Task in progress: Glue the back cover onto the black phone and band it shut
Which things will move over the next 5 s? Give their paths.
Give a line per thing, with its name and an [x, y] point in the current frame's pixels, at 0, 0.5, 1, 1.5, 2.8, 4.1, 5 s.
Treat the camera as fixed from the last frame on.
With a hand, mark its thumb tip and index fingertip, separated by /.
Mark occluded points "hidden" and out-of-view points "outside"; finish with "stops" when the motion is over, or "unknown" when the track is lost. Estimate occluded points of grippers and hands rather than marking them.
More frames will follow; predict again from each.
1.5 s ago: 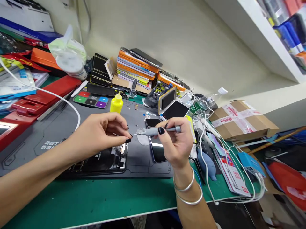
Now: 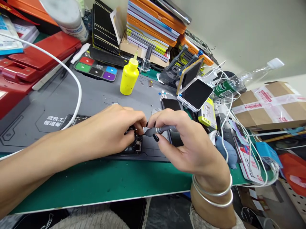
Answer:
black phone with open back: [122, 148] [129, 136] [132, 142] [97, 133] [113, 138] [112, 148] [122, 143]
gray precision screwdriver: [162, 130] [156, 124] [156, 126] [156, 125] [163, 112] [152, 113] [152, 111]
left hand: [130, 129]/[141, 131] [130, 143]/[135, 128] [125, 150]/[131, 134] [91, 87]/[94, 85] [99, 153]/[110, 133] [132, 138]/[136, 143] [120, 136]/[123, 147]
right hand: [160, 133]/[155, 130] [159, 121]/[152, 116] [152, 128]/[154, 120] [155, 126]/[155, 127] [164, 118]/[165, 118] [148, 138]/[148, 131] [147, 139]/[147, 132]

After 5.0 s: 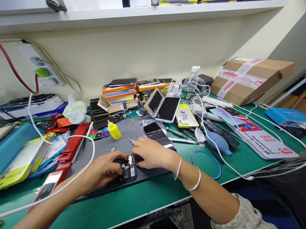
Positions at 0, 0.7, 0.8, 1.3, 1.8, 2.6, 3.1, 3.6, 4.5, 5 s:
black phone with open back: [120, 173] [111, 173] [112, 173] [112, 173] [110, 172] [111, 171] [100, 179] [96, 194] [102, 169] [101, 170]
left hand: [116, 168]/[121, 175] [125, 186]/[122, 168] [125, 192]/[123, 170] [135, 199]/[129, 170] [139, 208]/[134, 168] unknown
right hand: [138, 163]/[137, 158] [139, 162]/[137, 157] [139, 162]/[137, 157] [139, 161]/[139, 158] [140, 160]/[139, 158] [122, 171]/[117, 153] [112, 186]/[99, 166] [113, 196]/[94, 171] [150, 132]/[146, 132] [203, 133]/[202, 134]

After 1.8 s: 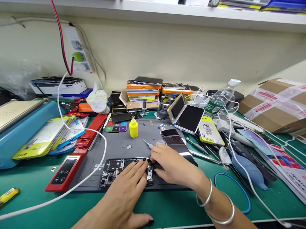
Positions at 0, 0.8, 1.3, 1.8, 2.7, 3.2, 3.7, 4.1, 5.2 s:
black phone with open back: [125, 172] [127, 172] [119, 180] [121, 199] [122, 169] [118, 168] [124, 178] [122, 172] [120, 171]
small white wipe: [225, 156] [225, 156] [225, 156] [225, 156] [225, 156] [229, 159] [157, 139] [117, 154] [118, 147]
right hand: [157, 168]/[156, 166] [139, 175]/[135, 154] [128, 190]/[122, 166] [133, 204]/[127, 174] [172, 141]/[168, 140] [232, 157]/[232, 158] [163, 137]/[157, 136] [121, 152]/[117, 153] [123, 143]/[118, 145]

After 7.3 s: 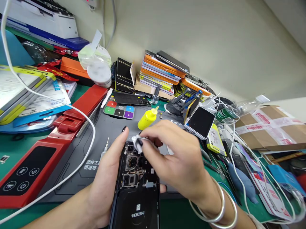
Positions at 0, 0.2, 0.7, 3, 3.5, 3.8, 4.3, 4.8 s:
black phone with open back: [137, 192] [138, 192] [142, 199] [199, 149] [198, 143] [198, 143] [199, 136] [97, 123]
small white wipe: [138, 143] [161, 132] [224, 131] [207, 128] stops
left hand: [134, 133]/[157, 152] [133, 132]/[165, 151] [131, 130]/[153, 140] unknown
right hand: [146, 137]/[142, 140] [169, 126]/[168, 124] [209, 163]/[209, 146] [229, 144]/[167, 141] [218, 134]/[180, 136] [216, 133]/[178, 142] [199, 149]/[173, 136] [152, 147]/[146, 136]

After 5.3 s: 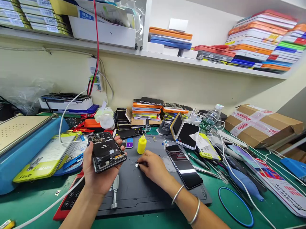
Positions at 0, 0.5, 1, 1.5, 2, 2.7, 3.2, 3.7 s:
black phone with open back: [107, 151] [110, 150] [117, 156] [111, 157] [102, 160] [116, 170] [115, 170] [133, 162]
small SIM card tray: [137, 165] [138, 165] [141, 167] [146, 166] [148, 168] hidden hidden hidden
left hand: [94, 141]/[115, 137] [93, 142]/[117, 140] [103, 141]/[125, 142] [112, 153]/[121, 139] [113, 169]/[117, 145] [118, 163]/[124, 147] [120, 162]/[123, 145] [117, 162]/[128, 143]
right hand: [141, 165]/[137, 163] [142, 166]/[140, 166] [141, 169]/[145, 171] [148, 165]/[148, 172] [150, 166]/[148, 172] [153, 182]/[147, 185] [150, 178]/[146, 190] [161, 155]/[159, 163]

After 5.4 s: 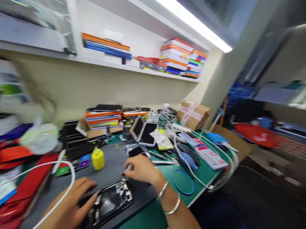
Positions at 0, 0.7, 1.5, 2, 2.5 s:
black phone back cover: [84, 149] [79, 146] [83, 201] outside [111, 194]
right hand: [123, 174]/[124, 172] [134, 153]/[137, 148] [97, 187]/[97, 200] [102, 211]/[100, 227] [114, 183]/[114, 184]

